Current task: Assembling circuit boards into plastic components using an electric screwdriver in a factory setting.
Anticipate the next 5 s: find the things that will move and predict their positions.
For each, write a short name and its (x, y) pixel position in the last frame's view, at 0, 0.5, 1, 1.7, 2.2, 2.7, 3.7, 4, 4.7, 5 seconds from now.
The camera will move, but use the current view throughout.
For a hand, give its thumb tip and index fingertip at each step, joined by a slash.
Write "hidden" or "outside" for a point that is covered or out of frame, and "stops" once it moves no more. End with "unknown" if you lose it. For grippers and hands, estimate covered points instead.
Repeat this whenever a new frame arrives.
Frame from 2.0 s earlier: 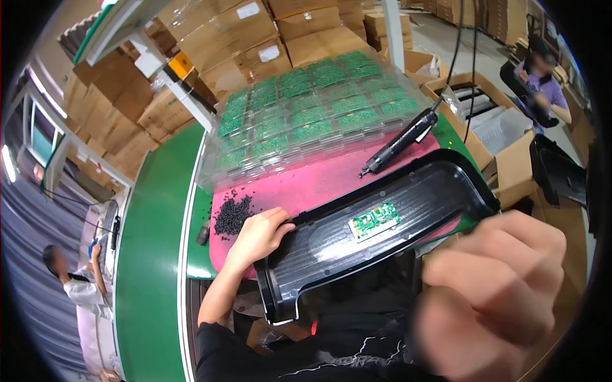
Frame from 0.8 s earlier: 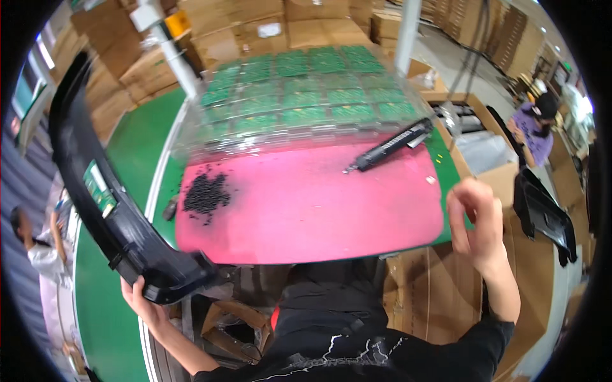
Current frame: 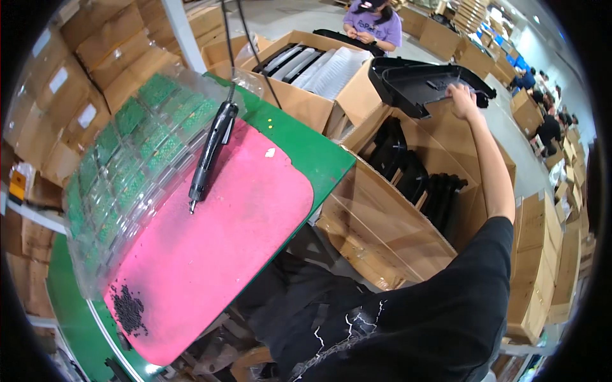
black plastic housing: (430, 84) (399, 93) (226, 257) (216, 265) (230, 255) stops
green circuit board: hidden hidden hidden (113, 141) (90, 233) (153, 231) (207, 241) (205, 245) (200, 249) (200, 249)
black electric screwdriver: (213, 153) (213, 153) (213, 153) (213, 153) (213, 153) (213, 153) (213, 153) (213, 153) (237, 137) (186, 146)
left hand: (102, 376)/(98, 378) (125, 246)/(125, 236) (149, 253)/(154, 239) (175, 271)/(169, 256) (143, 263)/(115, 238) (173, 264)/(150, 228) (209, 271)/(190, 245) (210, 268)/(192, 245) (137, 282)/(129, 272) (130, 278)/(126, 271)
right hand: (456, 101)/(451, 93) (461, 89)/(452, 77) (285, 266)/(266, 271) (123, 142)/(108, 134) (97, 220)/(71, 187) (181, 218)/(161, 174) (242, 229)/(219, 210) (245, 227)/(221, 209) (237, 104)/(232, 91) (168, 125)/(169, 120)

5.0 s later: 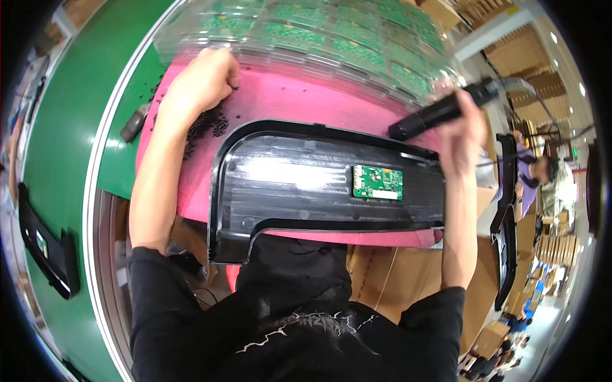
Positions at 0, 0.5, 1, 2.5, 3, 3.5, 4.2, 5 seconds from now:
black electric screwdriver: (443, 110) (470, 141) (492, 214) (485, 217) (484, 216) (485, 177) (476, 160) (475, 201)
left hand: (225, 87)/(230, 77) (360, 131)/(368, 122) (398, 182)/(400, 174) (379, 174)/(380, 161) (386, 160)/(384, 153) (351, 184)/(359, 174) (342, 179)/(358, 172) (384, 168)/(386, 160)
right hand: (468, 94)/(463, 87) (521, 133)/(500, 117) (556, 250)/(548, 200) (535, 280)/(535, 221) (529, 285)/(532, 221) (502, 172)/(478, 146) (483, 149)/(459, 131) (541, 256)/(528, 197)

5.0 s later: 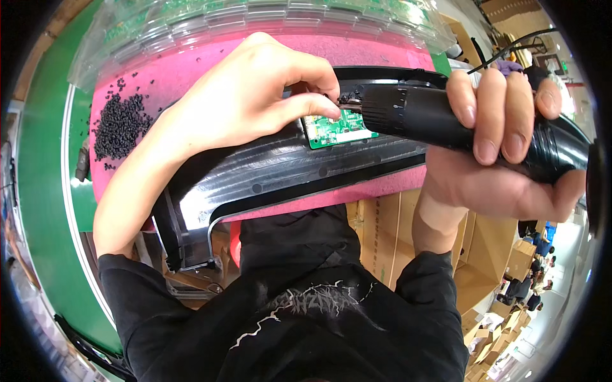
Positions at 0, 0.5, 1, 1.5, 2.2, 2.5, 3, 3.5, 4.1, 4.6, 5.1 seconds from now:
black electric screwdriver: (473, 124) (437, 77) (428, 58) (461, 121) (441, 116) (444, 113) (466, 132) (494, 120) (482, 110) (480, 114) (478, 106)
left hand: (332, 106)/(331, 94) (314, 53)/(297, 61) (306, 80)/(305, 71) (320, 109)/(325, 92) (321, 95)/(313, 80) (321, 91)/(316, 79) (322, 120)/(319, 100) (311, 144)/(327, 98) (307, 142)/(322, 102) (308, 141)/(321, 104) unknown
right hand: (581, 205)/(556, 111) (485, 62)/(407, 29) (449, 42)/(358, 24) (581, 212)/(549, 97) (498, 133)/(389, 76) (466, 147)/(364, 71) (567, 238)/(538, 107) (551, 133)/(483, 74) (516, 112)/(453, 70) (527, 121)/(459, 71) (523, 124)/(456, 77)

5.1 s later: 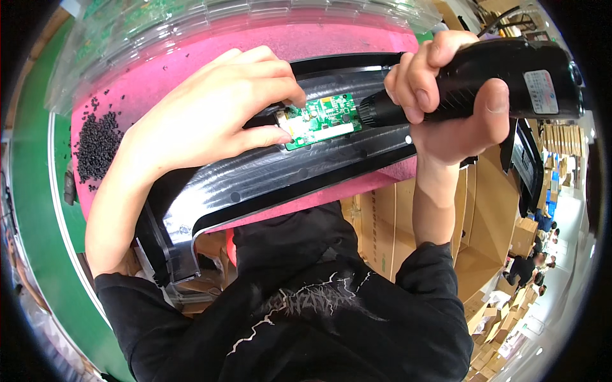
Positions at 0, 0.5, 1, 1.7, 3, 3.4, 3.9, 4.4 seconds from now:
black plastic housing: (295, 150) (295, 150) (285, 132) (19, 153) (39, 285) stops
black plastic housing: (526, 164) (526, 164) (526, 164) (526, 164) (526, 158) (522, 153) (467, 128) (317, 162)
green circuit board: (320, 121) (320, 121) (309, 122) hidden (38, 307) stops
black electric screwdriver: (469, 86) (453, 60) (417, 53) (353, 35) stops
right hand: (522, 107)/(437, 54) (477, 55)/(406, 36) (452, 19)/(434, 23) (548, 179)/(569, 180) (512, 188)/(523, 172) (524, 176)/(531, 166) (444, 209)/(444, 202) (248, 217)/(227, 214)

